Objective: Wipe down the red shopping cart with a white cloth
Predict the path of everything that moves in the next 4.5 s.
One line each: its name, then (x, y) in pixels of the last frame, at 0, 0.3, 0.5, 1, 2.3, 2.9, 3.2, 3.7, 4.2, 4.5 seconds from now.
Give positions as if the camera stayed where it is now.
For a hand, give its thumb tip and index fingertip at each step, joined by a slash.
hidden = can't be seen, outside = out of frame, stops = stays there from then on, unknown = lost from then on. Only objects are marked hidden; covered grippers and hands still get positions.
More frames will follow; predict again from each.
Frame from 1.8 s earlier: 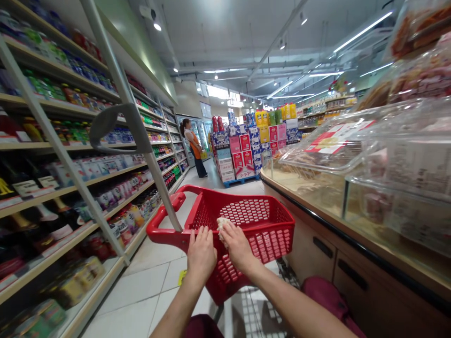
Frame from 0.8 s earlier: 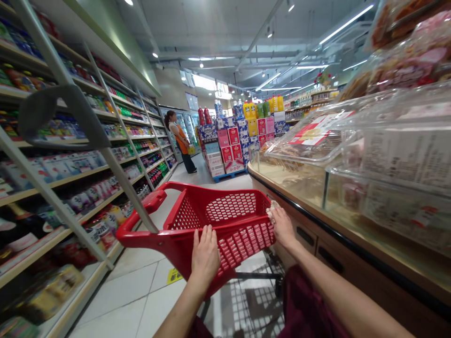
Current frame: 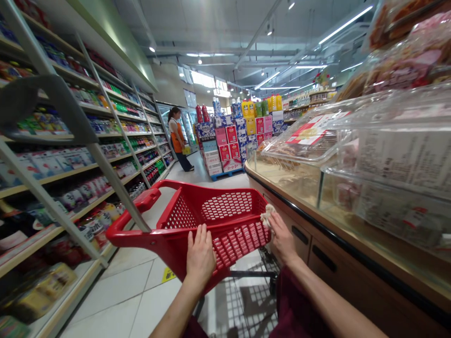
white cloth: (268, 217) (261, 236) (255, 231) (253, 236) (217, 247) (170, 246) (163, 275) (159, 264) (189, 236) (207, 246)
left hand: (211, 249)/(210, 232) (211, 250)/(211, 233) (212, 251)/(211, 233) (212, 252)/(211, 235) (175, 255)/(177, 232) (148, 251)/(161, 232) (136, 259)/(151, 234) (131, 248)/(143, 225) (173, 238)/(179, 220) (183, 241)/(189, 223)
right hand: (277, 236)/(268, 223) (269, 244)/(260, 233) (263, 242)/(254, 231) (258, 248)/(247, 239) (221, 255)/(209, 249) (181, 261)/(169, 255) (165, 276)/(156, 274) (165, 267)/(157, 264) (197, 246)/(188, 240) (214, 249)/(206, 244)

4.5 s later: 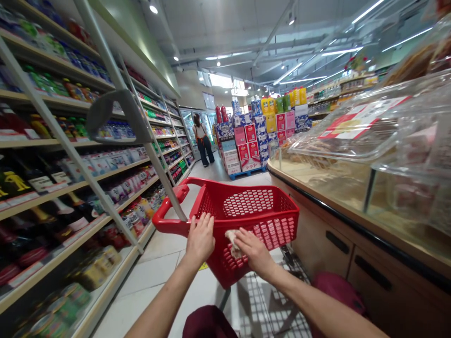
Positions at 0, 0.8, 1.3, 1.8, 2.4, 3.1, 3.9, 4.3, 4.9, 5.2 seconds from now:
white cloth: (233, 242) (264, 237) (272, 225) (283, 215) (290, 218) (283, 213) (303, 216) (312, 212) (297, 215) (270, 223)
left hand: (211, 235)/(215, 218) (224, 239)/(224, 219) (234, 240)/(232, 220) (232, 241)/(229, 223) (232, 245)/(229, 224) stops
right hand: (240, 246)/(231, 241) (272, 241)/(262, 234) (280, 230)/(270, 221) (288, 221)/(278, 213) (302, 223)/(289, 213) (289, 215)/(282, 202) (305, 227)/(294, 216) (311, 222)/(307, 206) (297, 222)/(289, 211) (281, 228)/(271, 216)

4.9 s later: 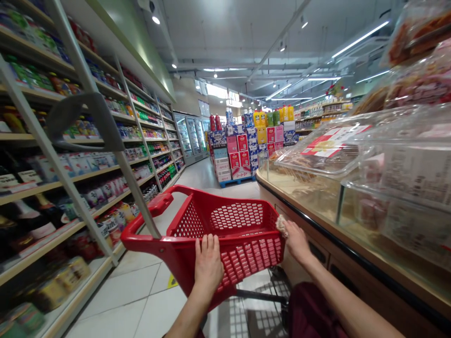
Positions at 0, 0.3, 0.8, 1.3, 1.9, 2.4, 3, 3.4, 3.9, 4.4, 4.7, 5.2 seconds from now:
white cloth: (281, 225) (255, 233) (268, 231) (263, 230) (265, 232) (259, 233) (243, 237) (239, 238) (251, 234) (266, 231) (239, 237) (248, 245)
right hand: (280, 232)/(273, 221) (266, 237)/(256, 226) (272, 236)/(266, 225) (267, 235)/(261, 225) (265, 237)/(260, 226) (261, 239)/(257, 228) (250, 245)/(243, 234) (250, 243)/(242, 231) (260, 242)/(250, 236) (268, 239)/(257, 227) (247, 241)/(237, 230) (260, 240)/(251, 230)

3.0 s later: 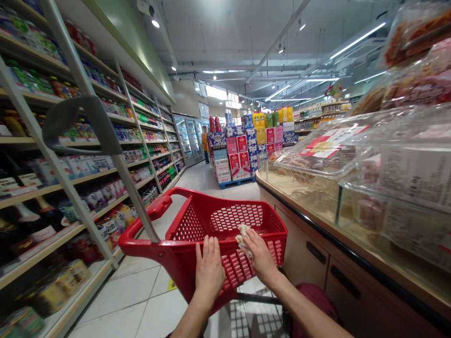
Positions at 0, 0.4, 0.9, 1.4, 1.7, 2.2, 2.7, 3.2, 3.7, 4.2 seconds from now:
white cloth: (243, 238) (239, 240) (252, 236) (266, 232) (240, 238) (249, 247) (190, 248) (197, 245) (218, 240) (226, 238)
right hand: (250, 246)/(243, 235) (250, 245)/(242, 233) (260, 244)/(251, 237) (268, 240)/(258, 228) (248, 243)/(237, 231) (260, 241)/(252, 231) (257, 238)/(252, 233) (257, 238)/(252, 233) (261, 239)/(255, 234) (261, 238)/(256, 232)

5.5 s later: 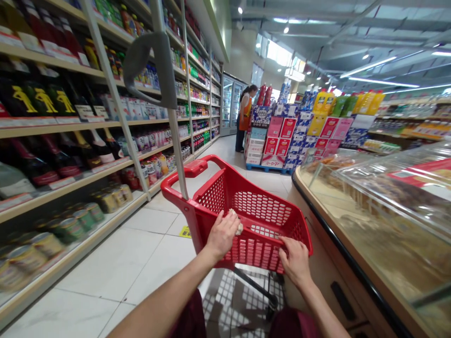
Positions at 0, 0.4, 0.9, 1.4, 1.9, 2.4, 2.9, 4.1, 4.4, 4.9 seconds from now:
white cloth: (236, 224) (234, 223) (241, 225) (244, 226) (246, 226) (262, 234) (267, 223) (273, 229) (302, 238) (275, 228)
left hand: (228, 225)/(236, 217) (227, 223)/(234, 215) (233, 225)/(240, 218) (235, 227)/(243, 219) (239, 227)/(246, 220) (259, 235)/(263, 225) (236, 220)/(235, 220) (241, 222)/(240, 223) stops
right hand: (282, 248)/(279, 239) (283, 249)/(278, 239) (284, 248)/(278, 238) (285, 247)/(279, 237) (286, 247)/(281, 238) (273, 240)/(270, 224) (274, 228)/(270, 213) (286, 246)/(277, 227) (299, 250)/(294, 231) (284, 244)/(277, 226)

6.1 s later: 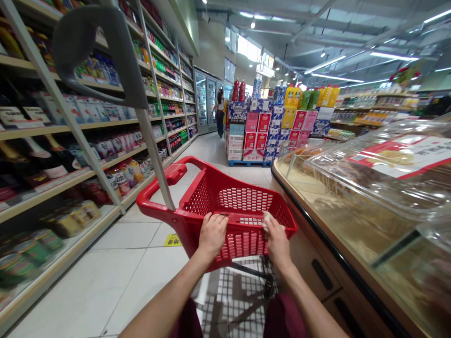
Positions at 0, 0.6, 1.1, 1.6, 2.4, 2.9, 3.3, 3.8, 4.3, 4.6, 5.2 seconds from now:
white cloth: (266, 222) (266, 219) (275, 221) (263, 221) (269, 221) (251, 233) (253, 249) (280, 257) (268, 238) (261, 248) (240, 226)
left hand: (225, 224)/(230, 220) (225, 225)/(231, 219) (224, 225)/(231, 219) (225, 225)/(232, 219) (225, 226)/(232, 219) (257, 238)/(257, 234) (260, 244)/(268, 252) (228, 232)/(232, 217) (230, 237)/(235, 219) (229, 242)/(236, 224) (206, 260)/(214, 239)
right hand: (272, 234)/(263, 218) (272, 233)/(263, 217) (273, 232)/(264, 217) (267, 234)/(259, 218) (270, 234)/(263, 220) (262, 244)/(256, 229) (254, 267)/(251, 244) (288, 260)/(277, 248) (273, 254)/(263, 242) (261, 255)/(252, 246) (241, 252)/(230, 246)

